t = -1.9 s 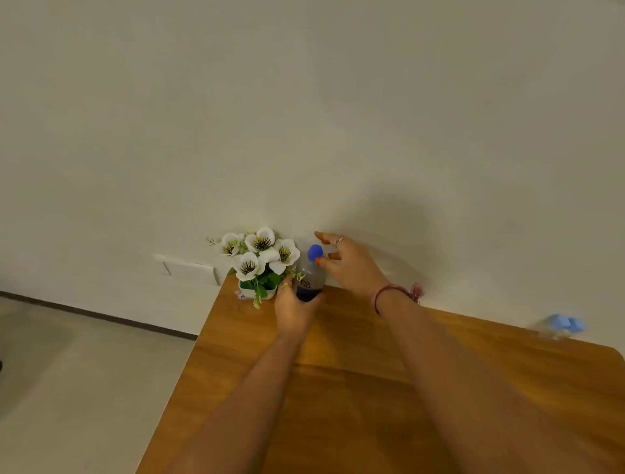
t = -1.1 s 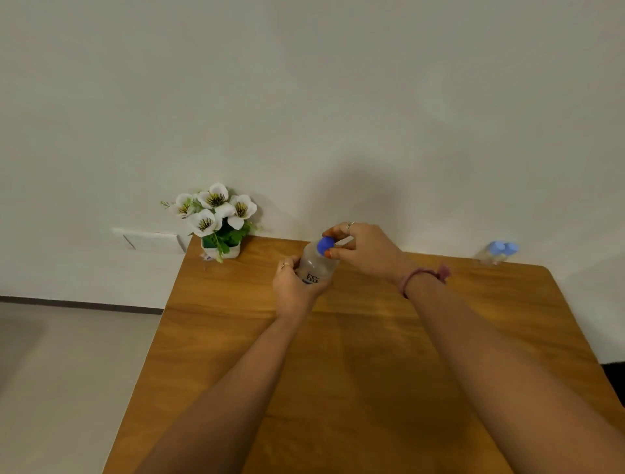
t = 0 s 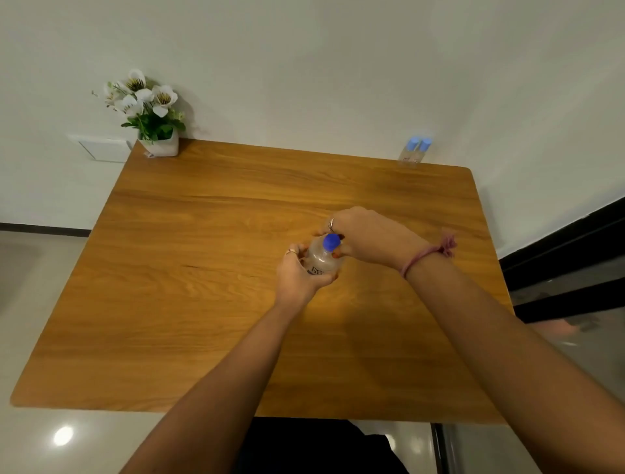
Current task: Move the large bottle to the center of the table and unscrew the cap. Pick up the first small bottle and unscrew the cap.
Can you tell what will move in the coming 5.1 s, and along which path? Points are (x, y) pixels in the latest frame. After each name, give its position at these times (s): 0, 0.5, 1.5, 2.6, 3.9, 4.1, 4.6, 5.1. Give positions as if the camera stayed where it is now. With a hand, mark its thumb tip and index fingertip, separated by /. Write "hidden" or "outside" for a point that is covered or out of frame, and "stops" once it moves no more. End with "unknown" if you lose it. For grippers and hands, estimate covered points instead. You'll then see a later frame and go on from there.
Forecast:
large clear bottle with blue label: (321, 258) (313, 247) stops
dark blue cap: (332, 241) (321, 230) (318, 227) (346, 260) (337, 263) stops
small clear bottle: (406, 155) (406, 155) (406, 155) (406, 155) (406, 155) (406, 156) (389, 166) (313, 136)
light blue cap: (413, 144) (413, 144) (413, 144) (413, 144) (413, 144) (414, 142) (395, 149) (329, 119)
left hand: (341, 276)/(313, 252) (332, 260)/(304, 237) (325, 262)/(301, 236) (264, 253)/(256, 231) (358, 148)/(357, 136) (364, 142)/(365, 130) (361, 147)/(360, 139) (320, 142)/(306, 114)
right hand: (332, 252)/(312, 227) (326, 244)/(305, 209) (308, 243)/(319, 218) (340, 265)/(345, 249) (424, 144)/(432, 133) (410, 144)/(419, 130) (390, 146)/(401, 145) (326, 96)/(330, 114)

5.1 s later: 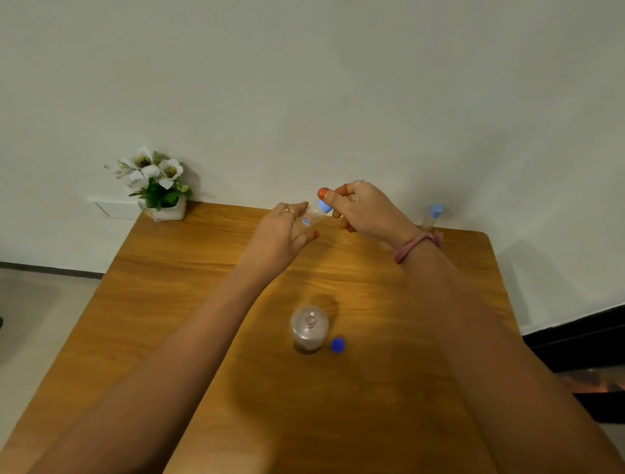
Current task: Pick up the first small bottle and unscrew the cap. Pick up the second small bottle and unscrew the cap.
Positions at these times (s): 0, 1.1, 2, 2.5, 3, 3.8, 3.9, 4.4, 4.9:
small clear bottle: (310, 219) (240, 276) (246, 328) (243, 347) (257, 382) (268, 386) stops
light blue cap: (325, 205) (247, 260) (269, 309) (298, 325) (294, 381) (296, 390) stops
left hand: (316, 229)/(303, 198) (241, 298)/(227, 256) (257, 358)/(245, 311) (263, 370)/(239, 332) (271, 398)/(256, 370) (280, 403)/(266, 374) (273, 412)/(263, 375) (257, 305)/(259, 296) (377, 222)/(380, 215)
right hand: (320, 189)/(326, 202) (232, 296)/(219, 222) (247, 331)/(239, 292) (286, 345)/(297, 310) (286, 391)/(295, 368) (294, 403)/(302, 373) (301, 407)/(307, 375) (372, 354)/(376, 334) (439, 228)/(449, 214)

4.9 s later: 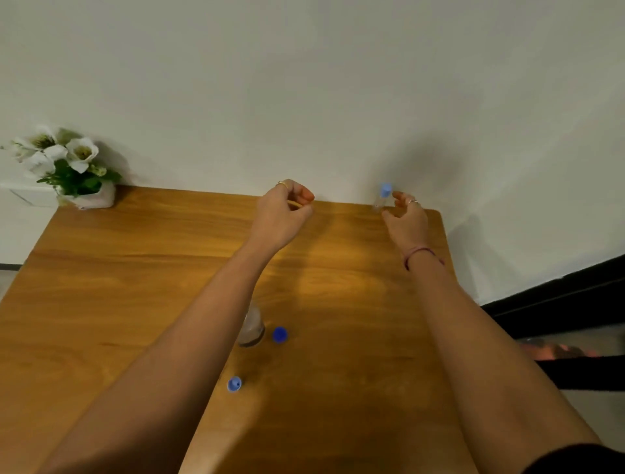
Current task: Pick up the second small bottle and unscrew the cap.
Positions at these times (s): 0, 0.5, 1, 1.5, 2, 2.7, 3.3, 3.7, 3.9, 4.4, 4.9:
small clear bottle: (380, 202) (373, 206) (274, 199) (167, 246) (140, 278) (155, 295) (263, 378) (273, 385) (272, 385) (265, 388) (265, 388)
light blue cap: (386, 190) (379, 194) (289, 184) (139, 228) (117, 267) (148, 271) (296, 351) (295, 380) (292, 383) stops
left hand: (309, 205)/(312, 197) (302, 201)/(306, 196) (280, 217)/(267, 182) (172, 272)/(168, 243) (147, 299)/(141, 256) (172, 315)/(165, 278) (277, 387)/(268, 360) (280, 387)/(268, 368) (279, 388)/(267, 370) (277, 403)/(258, 364) (212, 404)/(183, 362)
right hand: (384, 208)/(394, 192) (375, 195)/(380, 188) (279, 170)/(287, 171) (151, 254)/(114, 208) (78, 257)/(135, 222) (140, 282)/(150, 250) (290, 352)/(302, 336) (291, 384)/(299, 365) (289, 386)/(298, 363) (297, 402)/(299, 364) (239, 357)/(259, 297)

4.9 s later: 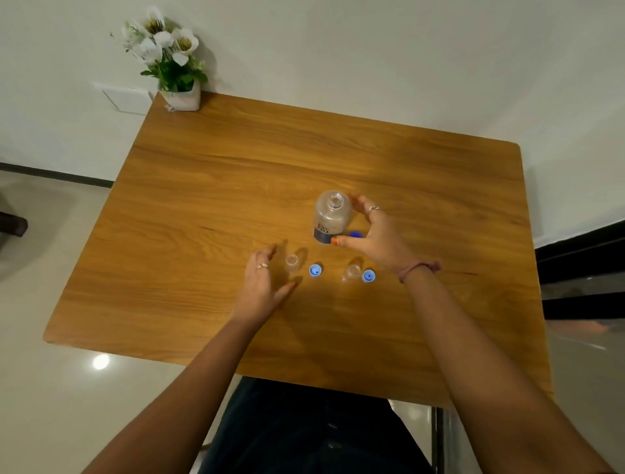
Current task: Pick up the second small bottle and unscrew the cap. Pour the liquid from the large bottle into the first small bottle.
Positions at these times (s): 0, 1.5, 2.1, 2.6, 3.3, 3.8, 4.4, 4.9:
large clear bottle with blue label: (331, 217) outside outside outside outside outside outside outside
small clear bottle: (292, 265) outside outside outside outside outside outside outside
left hand: (300, 282)/(273, 247) outside outside outside outside outside outside outside
right hand: (331, 242)/(347, 196) outside outside outside outside outside outside outside

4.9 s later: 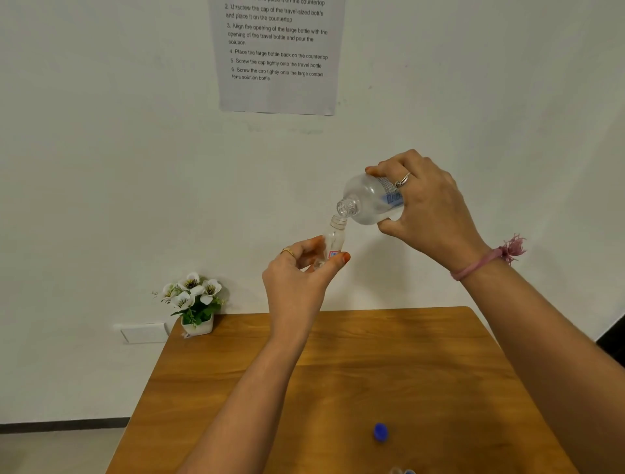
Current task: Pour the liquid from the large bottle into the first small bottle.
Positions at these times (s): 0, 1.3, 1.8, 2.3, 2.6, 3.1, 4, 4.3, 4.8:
large clear bottle with blue label: (374, 198) (379, 199) (381, 198) (385, 197) stops
small clear bottle: (334, 243) (337, 245) (338, 243) (342, 242) stops
left hand: (346, 251)/(323, 236) (353, 254)/(329, 237) (354, 253)/(332, 236) (359, 252)/(336, 235) stops
right hand: (382, 216)/(373, 170) (389, 215)/(379, 171) (390, 215)/(382, 170) (393, 216)/(386, 169) (395, 214)/(387, 168) stops

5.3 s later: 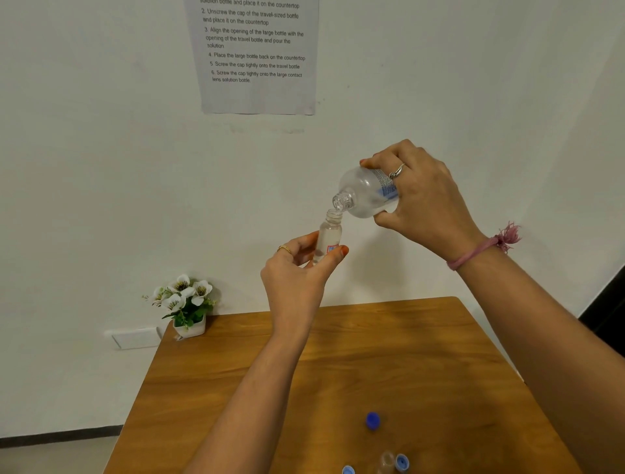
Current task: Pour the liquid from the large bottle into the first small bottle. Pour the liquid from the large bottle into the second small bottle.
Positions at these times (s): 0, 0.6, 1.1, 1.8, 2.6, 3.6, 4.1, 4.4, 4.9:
large clear bottle with blue label: (369, 192) (373, 193) (375, 212) (377, 322) (384, 366) (395, 345) (380, 254) (369, 208) (364, 192)
small clear bottle: (329, 237) (333, 240) (334, 250) (324, 380) (322, 468) (325, 468) (325, 468) (325, 468) hidden
small clear bottle: (387, 462) (387, 462) (387, 462) (387, 462) (387, 462) (384, 419) (344, 278) (327, 243) (324, 226)
left hand: (345, 245)/(323, 232) (348, 248)/(325, 236) (351, 260)/(327, 245) (338, 390)/(319, 375) outside/(315, 457) (396, 430)/(380, 408) (358, 286)/(337, 273) (342, 251)/(320, 237) (339, 234)/(316, 220)
right hand: (379, 210)/(369, 164) (383, 213)/(373, 166) (376, 236)/(373, 185) (364, 337)/(379, 298) (376, 381)/(386, 344) (385, 359)/(398, 322) (372, 276)/(377, 234) (363, 231)/(366, 186) (368, 212)/(359, 168)

